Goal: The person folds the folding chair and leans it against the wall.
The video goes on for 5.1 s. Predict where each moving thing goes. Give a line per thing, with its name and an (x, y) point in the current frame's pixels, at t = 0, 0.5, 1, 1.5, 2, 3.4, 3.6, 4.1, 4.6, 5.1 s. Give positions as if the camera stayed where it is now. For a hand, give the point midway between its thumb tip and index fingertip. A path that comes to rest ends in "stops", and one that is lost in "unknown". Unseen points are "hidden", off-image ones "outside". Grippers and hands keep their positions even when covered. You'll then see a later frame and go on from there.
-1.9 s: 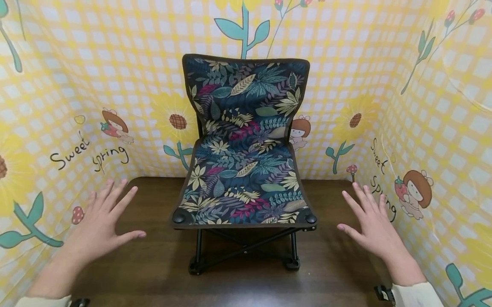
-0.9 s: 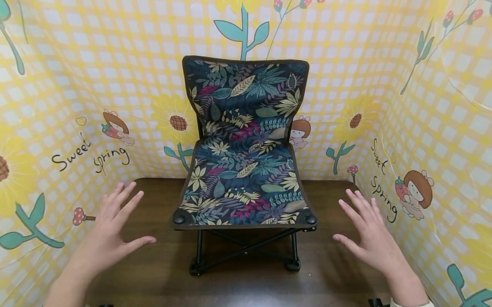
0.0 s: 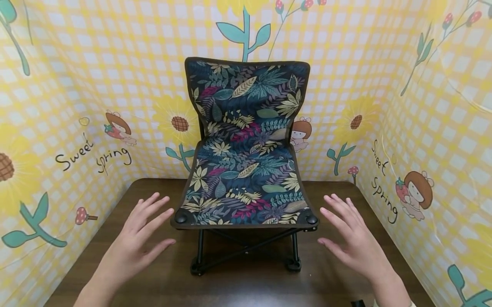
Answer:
left hand: (165, 225) (173, 227) (179, 226) (182, 227) (182, 225) (185, 224) (185, 222) (187, 219) (191, 216) (192, 212)
right hand: (311, 223) (304, 224) (301, 225) (298, 224) (297, 223) (292, 224) (291, 222) (290, 218) (289, 215) (286, 209)

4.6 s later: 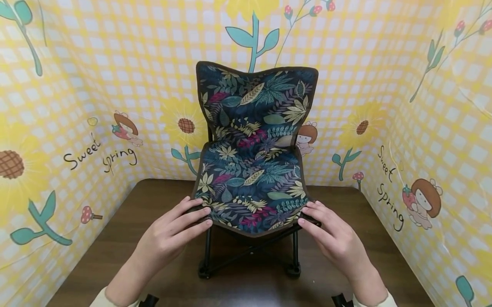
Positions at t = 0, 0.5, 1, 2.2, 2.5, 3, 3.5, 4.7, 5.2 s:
left hand: (198, 221) (199, 218) (200, 213) (207, 208) (208, 206) (212, 202) (215, 198) (228, 190) (230, 189)
right hand: (295, 222) (293, 217) (291, 214) (286, 208) (284, 206) (280, 202) (277, 199) (272, 192) (270, 189)

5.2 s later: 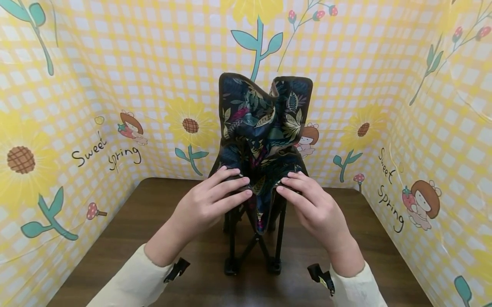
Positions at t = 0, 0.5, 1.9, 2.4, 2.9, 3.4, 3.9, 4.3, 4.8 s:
left hand: (237, 191) (238, 190) (245, 183) (245, 182) (247, 179) (247, 180) (245, 186) (246, 191) (242, 187)
right hand: (275, 191) (270, 190) (265, 181) (264, 179) (262, 177) (265, 178) (267, 184) (270, 184) (276, 182)

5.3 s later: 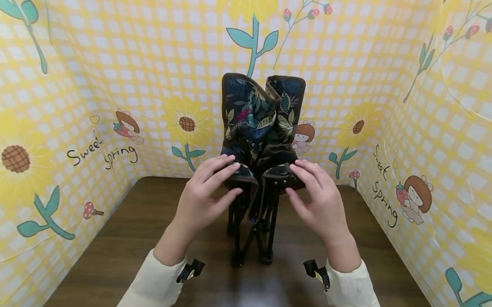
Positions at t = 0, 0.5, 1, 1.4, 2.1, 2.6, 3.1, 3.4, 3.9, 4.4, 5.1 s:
left hand: (233, 177) (225, 179) (220, 183) (214, 192) (218, 206) (222, 212) (223, 218) (225, 223) (228, 226) stops
right hand: (280, 176) (285, 179) (294, 184) (293, 191) (294, 201) (287, 206) (277, 211) (273, 215) (268, 221) (266, 224) (265, 224)

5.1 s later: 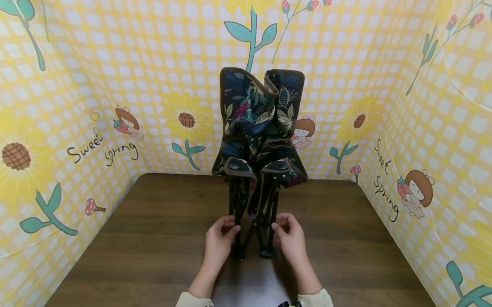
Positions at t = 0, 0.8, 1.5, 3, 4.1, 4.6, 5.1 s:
leaf-print folding chair: (258, 153) (256, 148) (255, 144) (252, 139) (251, 136) stops
left hand: (231, 221) (229, 214) (229, 212) (229, 205) (228, 200) stops
right hand: (266, 220) (262, 214) (261, 210) (259, 202) (257, 197) (257, 196) (257, 193)

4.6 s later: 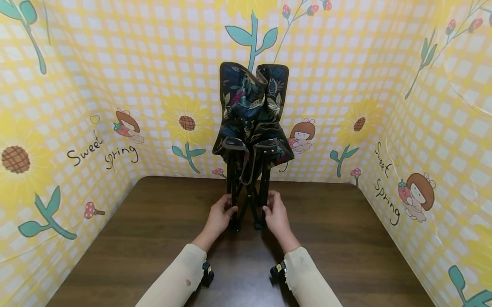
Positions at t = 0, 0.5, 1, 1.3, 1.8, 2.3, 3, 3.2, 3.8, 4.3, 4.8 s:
leaf-print folding chair: (251, 138) (251, 137) (250, 134) (250, 134) (251, 131) (250, 131) (250, 130) stops
left hand: (229, 201) (229, 200) (229, 197) (229, 196) (229, 192) (228, 191) (228, 191) (228, 189) stops
right hand: (257, 198) (257, 196) (257, 194) (257, 192) (257, 191) (256, 190) stops

